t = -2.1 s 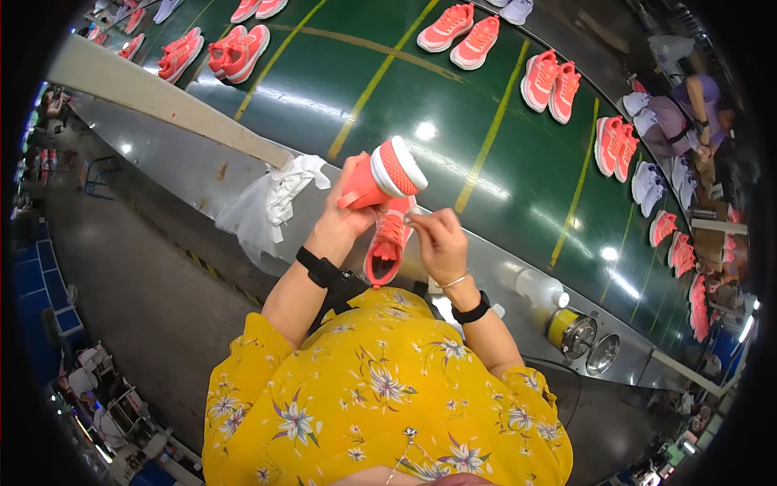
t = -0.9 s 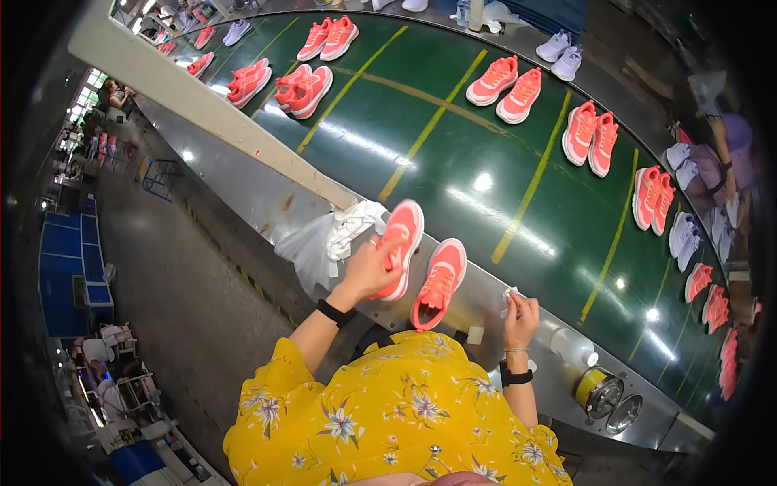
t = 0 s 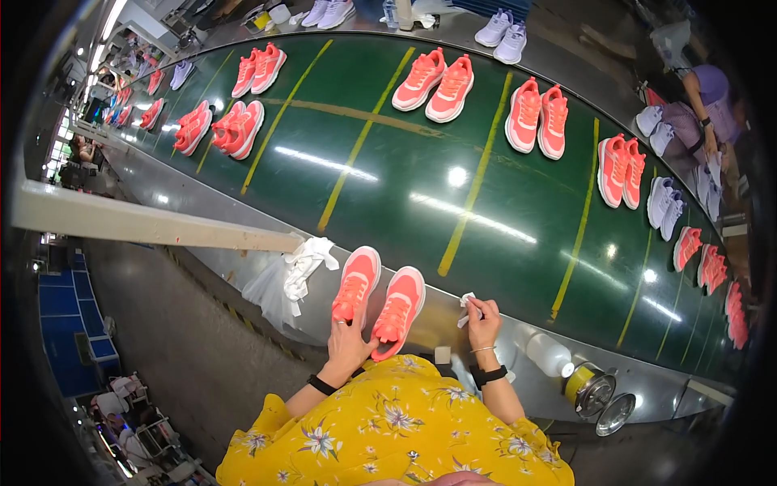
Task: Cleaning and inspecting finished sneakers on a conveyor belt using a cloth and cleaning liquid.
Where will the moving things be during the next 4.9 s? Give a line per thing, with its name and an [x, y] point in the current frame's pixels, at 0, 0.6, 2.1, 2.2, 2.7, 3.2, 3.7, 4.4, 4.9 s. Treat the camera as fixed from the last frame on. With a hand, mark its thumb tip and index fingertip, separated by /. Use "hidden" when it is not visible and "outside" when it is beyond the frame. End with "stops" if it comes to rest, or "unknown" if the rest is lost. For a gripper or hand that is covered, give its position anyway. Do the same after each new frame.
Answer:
coral sneaker with white sole: [356, 288] [382, 152] [369, 163] stops
coral sneaker with white sole: [397, 312] [400, 182] stops
coral sneaker with white sole: [450, 89] [450, 89] [481, 196] [437, 262] [396, 315] [403, 316] [408, 324] [416, 326] [422, 328]
coral sneaker with white sole: [419, 79] [419, 79] [475, 147] [458, 219] [442, 309] [454, 309] [465, 321] [477, 331] [486, 334]
small white cleaning cloth: [466, 305] [457, 311] [477, 307] [486, 310] [498, 328] [518, 334] stops
left hand: [373, 341]/[364, 302] [374, 203]/[376, 173] [452, 196]/[465, 188] [426, 277]/[438, 274] [388, 349]/[397, 332] [397, 337]/[389, 307] [405, 354]/[412, 330] [409, 364]/[420, 341] [411, 365]/[424, 343]
right hand: [469, 303]/[470, 298] [472, 301]/[472, 296] [490, 306]/[492, 302] [497, 313]/[498, 309] [484, 337]/[492, 325] [468, 326]/[469, 307] [483, 335]/[465, 323] [489, 344]/[469, 334] [495, 345]/[476, 336]

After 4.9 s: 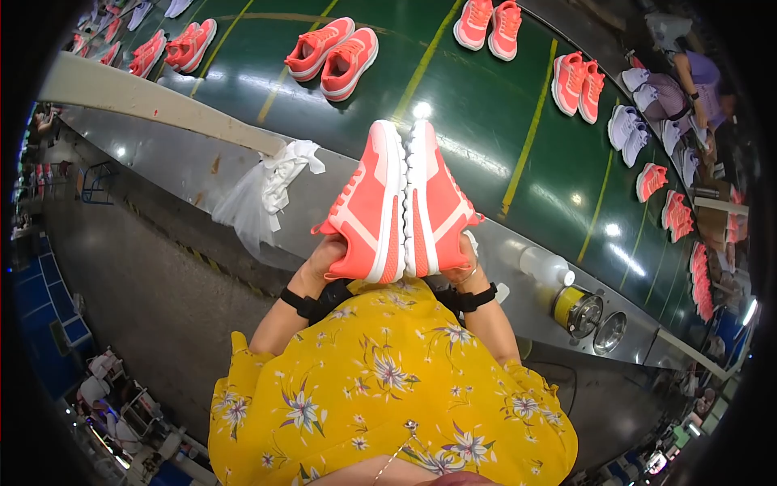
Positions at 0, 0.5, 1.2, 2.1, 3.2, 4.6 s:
coral sneaker with white sole: [368, 205] [374, 205] [385, 201] [389, 204] [392, 216] [417, 218]
coral sneaker with white sole: [435, 202] [447, 204] [465, 204] [433, 200] [447, 209] hidden
left hand: [357, 246]/[371, 223] [362, 249]/[370, 225] [379, 241]/[362, 195] [384, 236]/[381, 203] [379, 207]/[376, 200] [398, 206]/[423, 205]
right hand: [447, 228]/[426, 217] [462, 229]/[447, 212] [455, 238]/[483, 206] [434, 234]/[448, 202] [464, 204]/[462, 191] unknown

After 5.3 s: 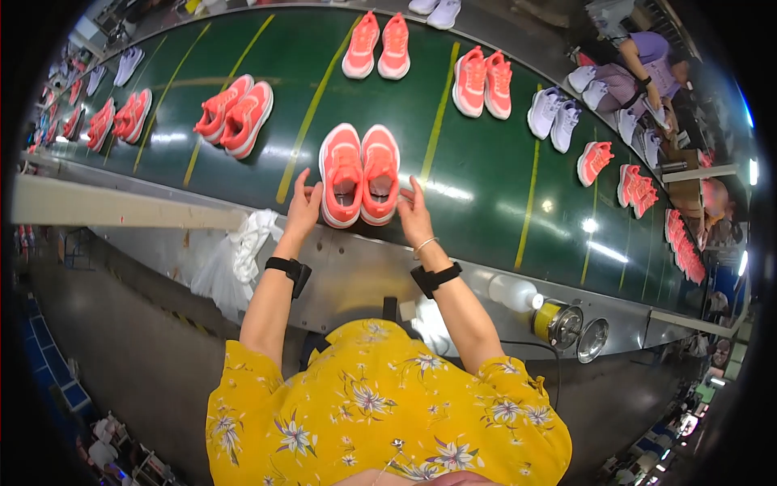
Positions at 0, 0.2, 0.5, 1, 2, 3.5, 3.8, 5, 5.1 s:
coral sneaker with white sole: [341, 175] [334, 165] [324, 164] stops
coral sneaker with white sole: [498, 85] [498, 85] [498, 85] [497, 80] [454, 133] [350, 298] [357, 300] [403, 289] [417, 281]
coral sneaker with white sole: [470, 83] [470, 83] [470, 83] [465, 77] [428, 162] [406, 289] [416, 289] [351, 275] [357, 277]
left hand: [320, 185]/[312, 173] [328, 189]/[316, 170] [315, 222]/[312, 220] [323, 232]/[321, 230] [336, 229]/[334, 228] [343, 320]/[342, 295] [353, 324]/[355, 298] [382, 320]/[389, 295] [404, 311]/[409, 286]
right hand: [399, 197]/[410, 179] [383, 210]/[383, 194] [413, 177]/[420, 159] [454, 78]/[469, 49] [432, 177]/[440, 156] [417, 303]/[407, 292] [427, 300]/[412, 291] [388, 302]/[385, 291] [411, 293]/[406, 286]

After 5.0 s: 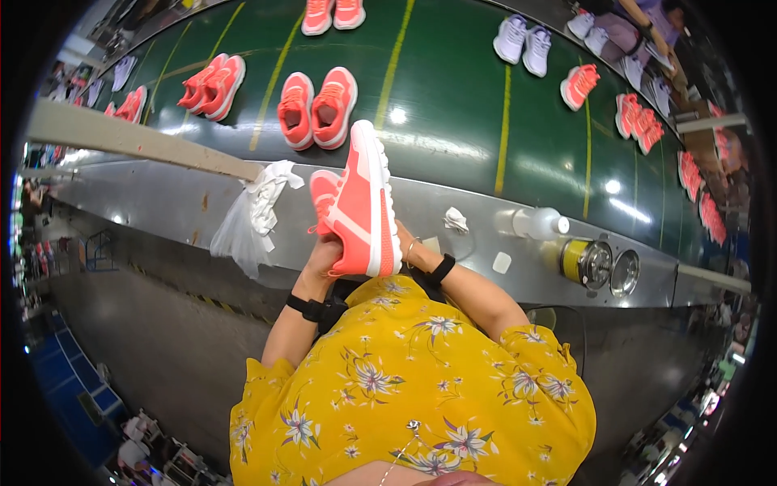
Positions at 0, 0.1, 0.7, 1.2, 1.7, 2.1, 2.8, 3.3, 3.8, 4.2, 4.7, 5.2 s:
coral sneaker with white sole: [364, 203] [380, 199] [398, 208] [399, 213] [402, 212] [404, 212] [406, 211] [403, 209] [401, 204] [418, 202] stops
coral sneaker with white sole: [327, 204] [332, 206] [349, 214] stops
small white cleaning cloth: [455, 220] [455, 220] [458, 205] [427, 173] [425, 172] [425, 179] [429, 181] [434, 199] [459, 207] [442, 213] [445, 212] [442, 201]
left hand: [351, 240]/[356, 215] [374, 232]/[378, 207] [391, 218]/[390, 206] [388, 216]/[387, 207] [392, 215]/[390, 200] [395, 217]/[393, 204] [395, 216]/[395, 205] [396, 218]/[395, 209] [387, 247]/[382, 224] [430, 212]/[427, 198] [421, 201]/[419, 196] [416, 193]/[410, 189]
right hand: [370, 233]/[367, 223] [393, 223]/[388, 217] [453, 208]/[456, 200] [428, 181]/[429, 175] [429, 177]/[430, 172] [429, 182]/[429, 179] [431, 180]/[432, 177] [435, 196]/[436, 194] [458, 207]/[454, 200] [442, 216]/[434, 203] stops

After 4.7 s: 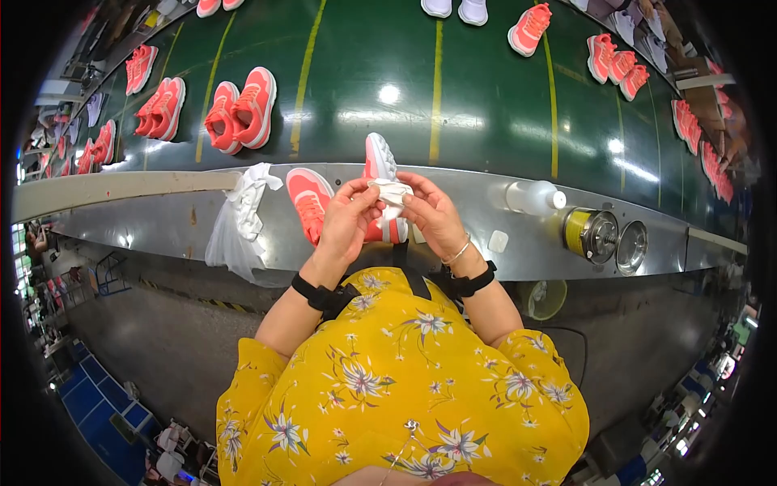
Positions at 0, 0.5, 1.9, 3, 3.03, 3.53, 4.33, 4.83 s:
coral sneaker with white sole: [382, 182] [382, 182] [382, 182] [382, 182] [382, 182] [382, 182] [399, 189] [399, 198]
small white cleaning cloth: [391, 196] [387, 184] [391, 184] [419, 187] [427, 187] [642, 239] [623, 239] [644, 227]
left hand: [372, 187]/[373, 181] [367, 178]/[363, 175] [380, 187]/[377, 183] [408, 204]/[416, 200] [413, 206]/[419, 205] [393, 192]/[380, 171] [422, 192]/[387, 141] [421, 198]/[382, 148]
right hand: [401, 197]/[394, 180] [402, 196]/[396, 184] [410, 201]/[397, 192] [423, 199]/[420, 189] [428, 200]/[424, 191] [640, 244]/[647, 240] [624, 240]/[627, 238] [640, 233]/[644, 229]

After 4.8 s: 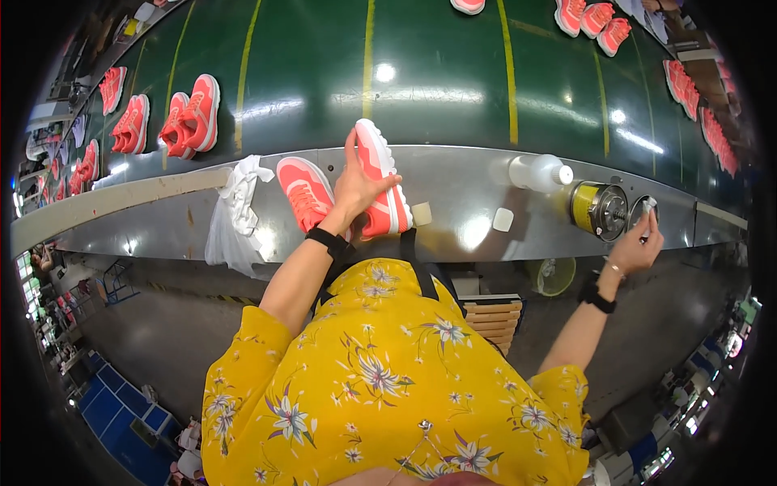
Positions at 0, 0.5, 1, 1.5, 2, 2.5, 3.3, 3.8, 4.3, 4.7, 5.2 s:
small white cleaning cloth: [648, 207] [375, 145] [381, 156] [371, 144] [364, 136] [381, 154] [383, 156] [382, 154] [371, 135] [369, 133] [361, 131]
left hand: [397, 180]/[353, 130] [393, 185]/[348, 141] stops
right hand: [644, 212]/[649, 209] [385, 154]/[382, 144] [386, 168]/[384, 161] [381, 152]/[378, 145] [376, 147]/[374, 140] [388, 164]/[386, 157] [389, 163]/[388, 158] [390, 164]/[389, 159] [378, 141]/[377, 137] [375, 140]/[376, 135] [371, 134]/[370, 134]

